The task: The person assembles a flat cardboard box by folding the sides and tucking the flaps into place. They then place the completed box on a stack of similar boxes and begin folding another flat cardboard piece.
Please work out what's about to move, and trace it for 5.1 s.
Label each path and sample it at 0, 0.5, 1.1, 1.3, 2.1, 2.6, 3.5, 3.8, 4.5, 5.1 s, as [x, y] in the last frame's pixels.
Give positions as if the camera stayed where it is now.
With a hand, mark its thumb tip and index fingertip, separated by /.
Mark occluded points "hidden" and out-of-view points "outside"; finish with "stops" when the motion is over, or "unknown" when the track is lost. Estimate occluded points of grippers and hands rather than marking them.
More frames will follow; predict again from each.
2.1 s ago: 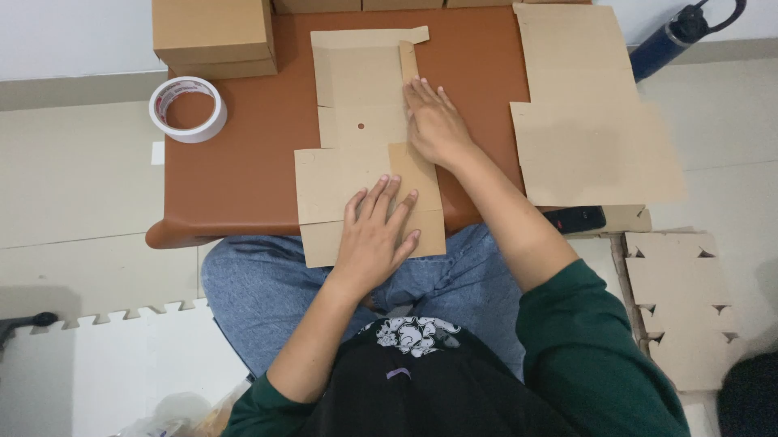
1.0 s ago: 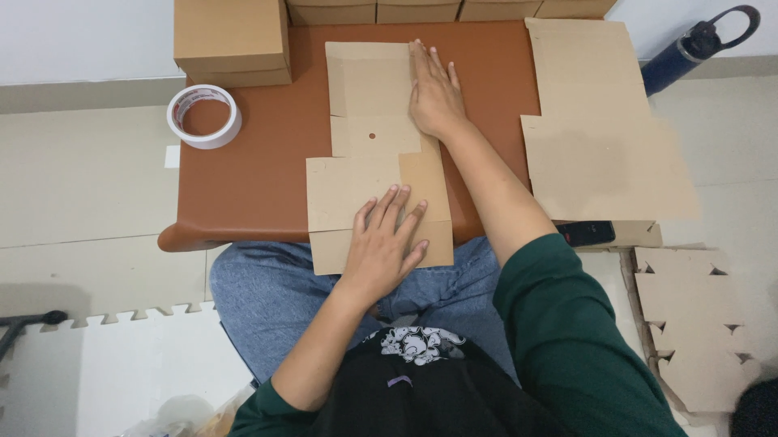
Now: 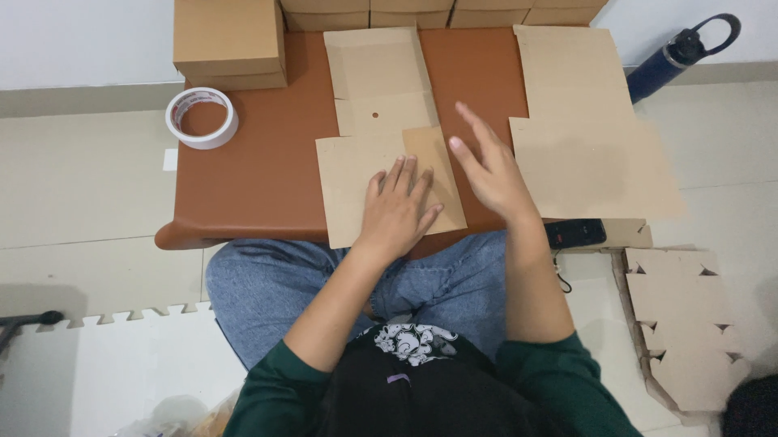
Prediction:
brown foldable cardboard box with a small round hole: [384, 140] [385, 143] [390, 142] [389, 140] [392, 137] [400, 138] [403, 144] stops
left hand: [442, 206]/[431, 174] [345, 253]/[299, 223] [397, 259]/[374, 217] [388, 256]/[381, 216] [380, 216]/[345, 173] [381, 216]/[394, 168] [375, 169]/[325, 122] [373, 176]/[346, 122] [359, 135]/[339, 102] [372, 117]/[360, 91]
right hand: [453, 140]/[456, 107] [411, 243]/[400, 218] [407, 238]/[414, 196] [406, 238]/[394, 220] [405, 236]/[395, 222] [404, 236]/[396, 220] [401, 237]/[398, 228] [403, 244]/[398, 235] stops

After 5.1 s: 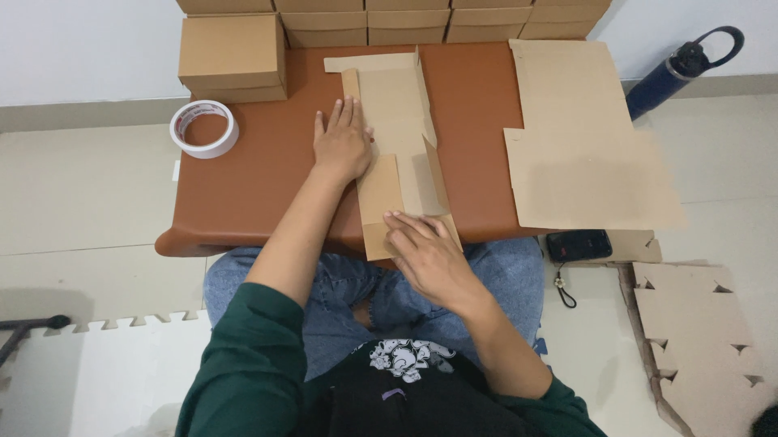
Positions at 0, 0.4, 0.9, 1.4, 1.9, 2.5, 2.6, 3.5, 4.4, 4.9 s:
brown foldable cardboard box with a small round hole: [393, 157] [392, 157] [393, 155] [387, 142] [389, 148] stops
left hand: [367, 130]/[356, 105] [366, 101]/[354, 83] [369, 94]/[354, 76] [362, 88]/[356, 64] [334, 216]/[366, 204] [311, 237]/[319, 223] [319, 246]/[330, 220] [328, 252]/[337, 240] [356, 236]/[361, 237] [360, 229]/[365, 231]
right hand: [389, 253]/[388, 245] [389, 254]/[388, 246] [392, 254]/[391, 243] [377, 247]/[378, 228] [455, 193]/[449, 179] [474, 206]/[467, 180] [472, 209]/[464, 182] [469, 219]/[482, 224] [427, 234]/[420, 230] [434, 202]/[432, 210]

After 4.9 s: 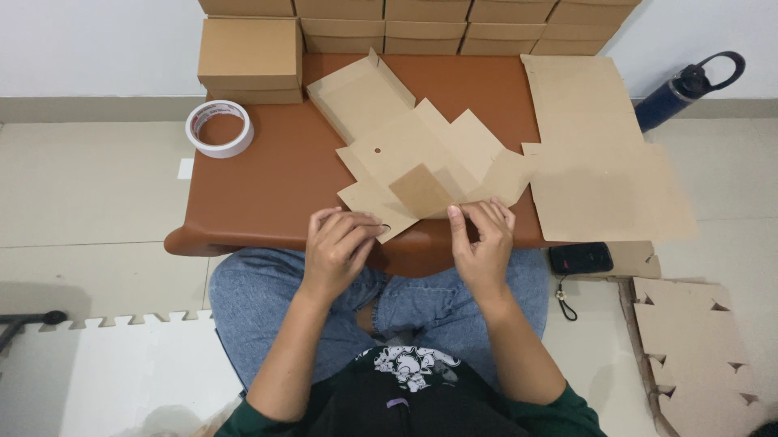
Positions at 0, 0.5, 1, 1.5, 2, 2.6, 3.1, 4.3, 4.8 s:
brown foldable cardboard box with a small round hole: [405, 154] [412, 149] [410, 150] [411, 149] [413, 145] [409, 143] [405, 145] [387, 162] [382, 164]
left hand: [376, 232]/[381, 234] [405, 218]/[407, 225] [422, 215]/[420, 224] [418, 214]/[420, 220] [415, 213]/[417, 217] [416, 200]/[408, 209] [405, 198]/[404, 202] [392, 233]/[389, 234] [363, 223]/[363, 215]
right hand: [451, 208]/[448, 216] [445, 197]/[448, 199] [434, 212]/[430, 210] [433, 211]/[430, 211] [429, 209]/[428, 209] [425, 200]/[421, 201] [422, 202]/[418, 198] [441, 264]/[431, 225] [407, 233]/[409, 235]

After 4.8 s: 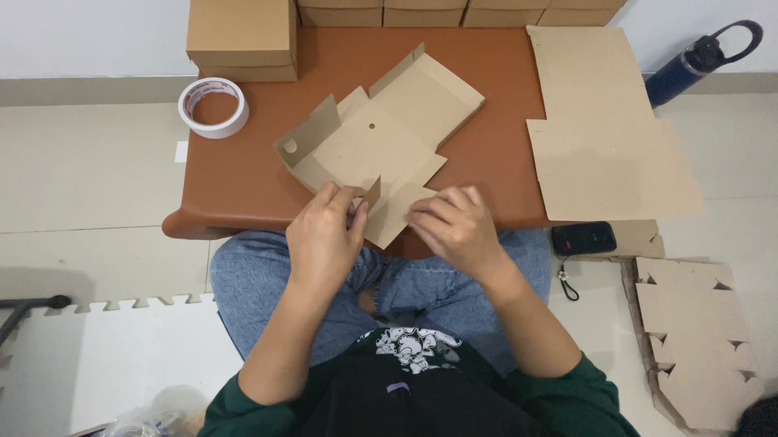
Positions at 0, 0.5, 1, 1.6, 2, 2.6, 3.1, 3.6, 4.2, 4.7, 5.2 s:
brown foldable cardboard box with a small round hole: [382, 146] [393, 138] [394, 137] [393, 131] [393, 130] [394, 132] [398, 135] stops
left hand: [363, 206]/[363, 198] [362, 202]/[361, 205] [358, 202]/[358, 202] [370, 221]/[361, 202] [377, 217]/[362, 210] [368, 206]/[360, 206] [380, 188]/[385, 189] [392, 191]/[389, 197] [395, 199]/[391, 212] [395, 194]/[388, 209] [398, 193]/[387, 208]
right hand: [408, 217]/[410, 219] [378, 211]/[382, 219] [372, 202]/[377, 211] [369, 172]/[364, 176] [374, 193]/[362, 196] [386, 202]/[375, 186] [442, 168]/[443, 165] [403, 181]/[406, 178] [401, 183]/[407, 182] [397, 177]/[404, 184] [405, 180]/[407, 186]

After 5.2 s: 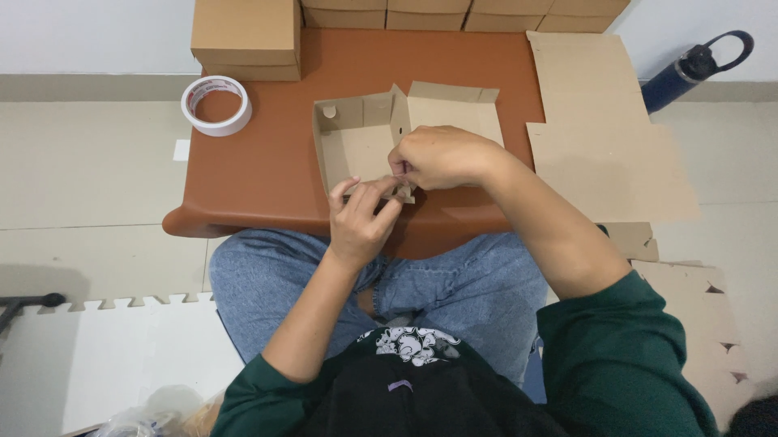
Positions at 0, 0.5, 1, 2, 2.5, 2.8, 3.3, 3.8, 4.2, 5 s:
brown foldable cardboard box with a small round hole: [404, 140] [402, 136] [409, 135] [424, 137] [402, 130] [397, 135] [407, 139] stops
left hand: [403, 192]/[392, 207] [398, 193]/[397, 190] [352, 182]/[374, 170] [391, 168]/[387, 175] [380, 160]/[377, 159] [392, 176]/[389, 169] [421, 178]/[418, 177] [423, 179]/[412, 180] [420, 179]/[412, 177] [411, 200]/[407, 173]
right hand: [410, 179]/[412, 185] [411, 168]/[401, 174] [444, 164]/[436, 172] [439, 183]/[433, 178] [450, 184]/[443, 184] [449, 183]/[443, 188] [428, 194]/[428, 204] [424, 194]/[426, 209] [421, 193]/[426, 206] [435, 162]/[427, 159]

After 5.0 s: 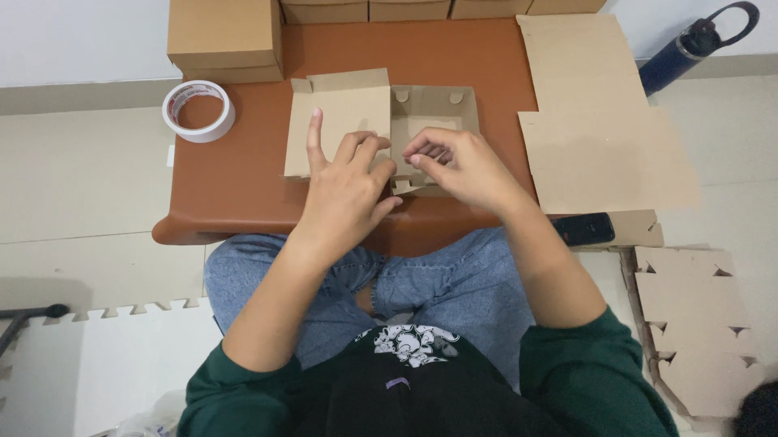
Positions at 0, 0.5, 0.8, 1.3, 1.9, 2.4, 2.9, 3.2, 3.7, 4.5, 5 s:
brown foldable cardboard box with a small round hole: [389, 135] [388, 139] [386, 138] [393, 140] [401, 138] stops
left hand: [395, 200]/[388, 173] [396, 187]/[393, 172] [397, 182]/[394, 171] [317, 217]/[315, 208] [342, 200]/[340, 197] [343, 196]/[343, 193] [346, 189]/[347, 191] [349, 190]/[351, 193] [348, 209]/[349, 189] [338, 192]/[335, 195] [356, 219]/[355, 194]
right hand: [416, 161]/[408, 158] [400, 176]/[394, 173] [413, 191]/[408, 185] [425, 180]/[423, 179] [365, 198]/[360, 196] [358, 205]/[357, 215] [360, 202]/[359, 212] [361, 203]/[359, 213] [362, 194]/[356, 200] [356, 200]/[359, 212] [367, 192]/[367, 206]

